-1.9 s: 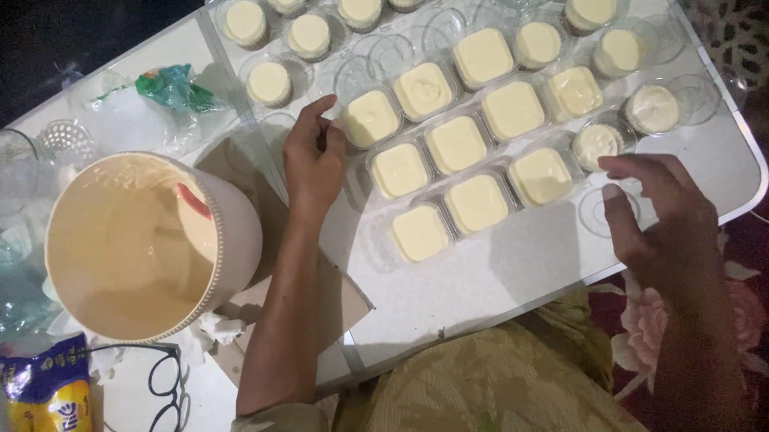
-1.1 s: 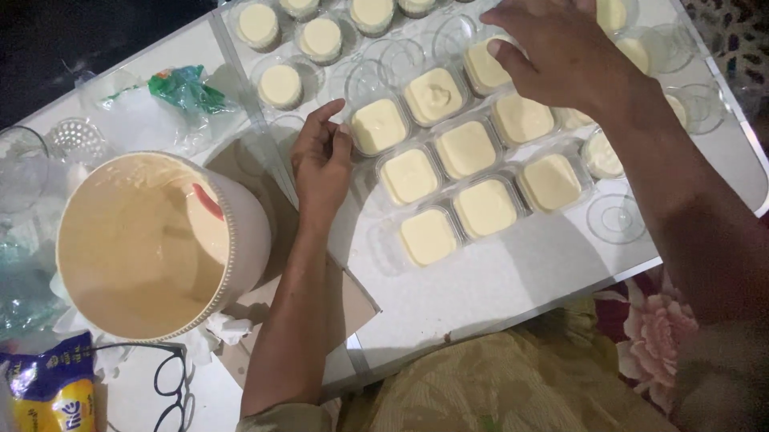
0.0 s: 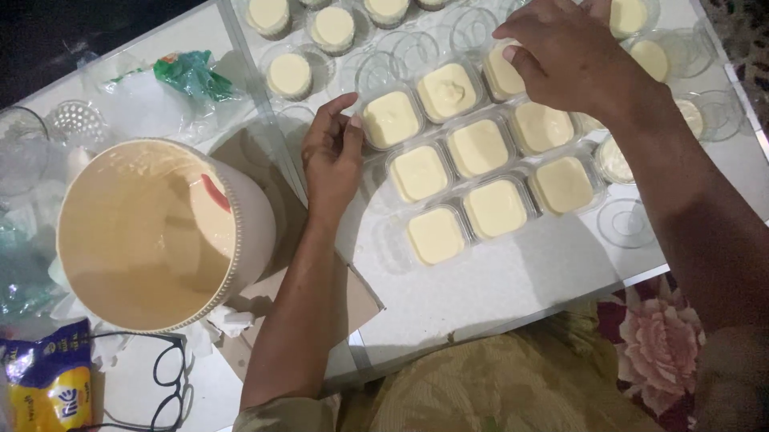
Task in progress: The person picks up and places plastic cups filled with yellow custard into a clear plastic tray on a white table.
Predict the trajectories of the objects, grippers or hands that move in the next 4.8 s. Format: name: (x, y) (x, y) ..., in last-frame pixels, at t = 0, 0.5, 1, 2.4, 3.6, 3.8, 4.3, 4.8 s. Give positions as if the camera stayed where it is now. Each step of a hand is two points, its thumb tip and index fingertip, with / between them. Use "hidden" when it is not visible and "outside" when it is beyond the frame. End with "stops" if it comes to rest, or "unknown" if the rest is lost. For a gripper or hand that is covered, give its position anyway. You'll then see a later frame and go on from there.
left hand: (354, 120)/(355, 99) (359, 120)/(359, 95) (358, 124)/(361, 97) (325, 126)/(322, 97) (305, 94)/(262, 58) (312, 98)/(260, 65) (345, 156)/(318, 119) (341, 162)/(326, 131)
right hand: (517, 51)/(501, 39) (485, 68)/(457, 53) (487, 70)/(457, 58) unknown

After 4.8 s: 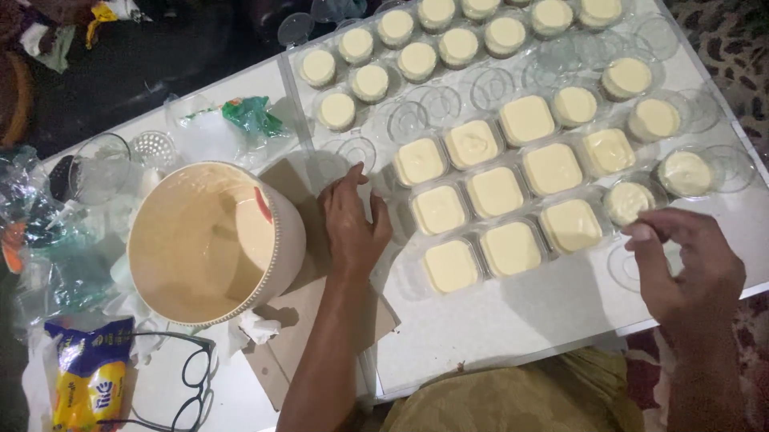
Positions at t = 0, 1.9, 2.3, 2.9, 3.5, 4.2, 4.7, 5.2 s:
round plastic cup of custard: (627, 77) (627, 77) (627, 77) (630, 74) (634, 81) (699, 63) (669, 66) (649, 67)
left hand: (371, 195)/(361, 168) (375, 191)/(372, 168) (375, 190)/(373, 167) (374, 193)/(374, 174) stops

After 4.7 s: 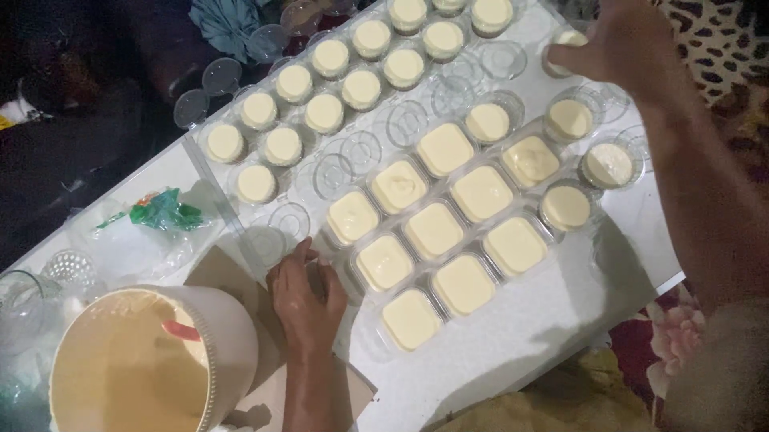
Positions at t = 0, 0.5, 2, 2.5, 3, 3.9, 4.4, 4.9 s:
round plastic cup of custard: (565, 52) (546, 59) (528, 68) stops
round plastic cup of custard: (568, 119) (568, 119) (568, 119) (568, 119) (555, 105) (555, 112) stops
round plastic cup of custard: (608, 164) (608, 164) (608, 164) (608, 164) (608, 164) (608, 164) (601, 153) (590, 147)
round plastic cup of custard: (491, 13) (491, 13) (494, 28) (489, 28) (489, 28) (489, 28) (489, 28) hidden
right hand: (546, 56)/outside (524, 80)/(564, 15) (525, 6)/outside (626, 85)/(593, 20) (597, 114)/(583, 68) (625, 204)/(666, 125) (602, 181)/(663, 109) (613, 199)/(658, 145)

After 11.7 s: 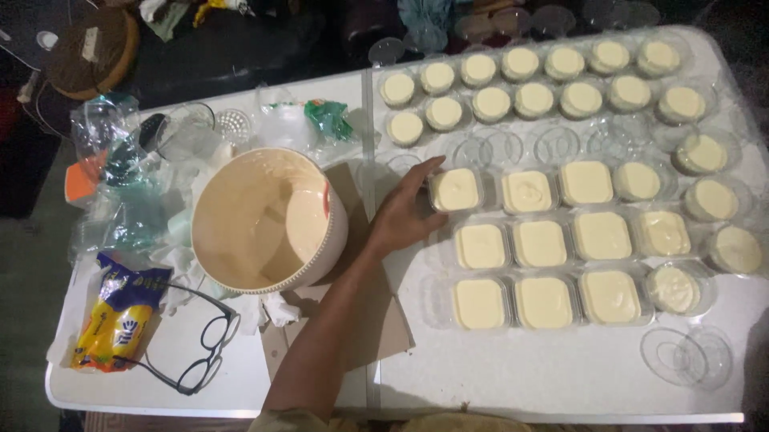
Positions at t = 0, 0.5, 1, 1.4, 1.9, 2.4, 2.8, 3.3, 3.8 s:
square plastic tub of custard: (455, 190) (445, 194) (431, 228) (432, 258) (459, 273) (476, 290) stops
left hand: (444, 213)/(441, 157) (436, 222)/(423, 158) (423, 259)/(409, 191) (422, 291)/(408, 215) (436, 308)/(433, 224) (456, 326)/(450, 236) (454, 328)/(445, 236) (454, 332)/(442, 236) (452, 331)/(437, 234)

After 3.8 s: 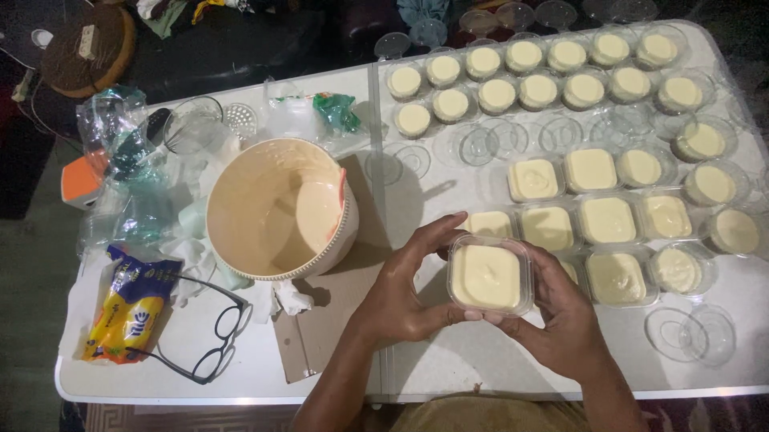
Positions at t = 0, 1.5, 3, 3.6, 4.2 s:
left hand: (478, 313)/(459, 217) (470, 319)/(451, 220) (433, 299)/(441, 233) (439, 295)/(437, 261) (443, 303)/(439, 261)
right hand: (493, 316)/(512, 247) (487, 319)/(505, 249) (478, 320)/(502, 252) (478, 318)/(503, 249) (470, 321)/(499, 246)

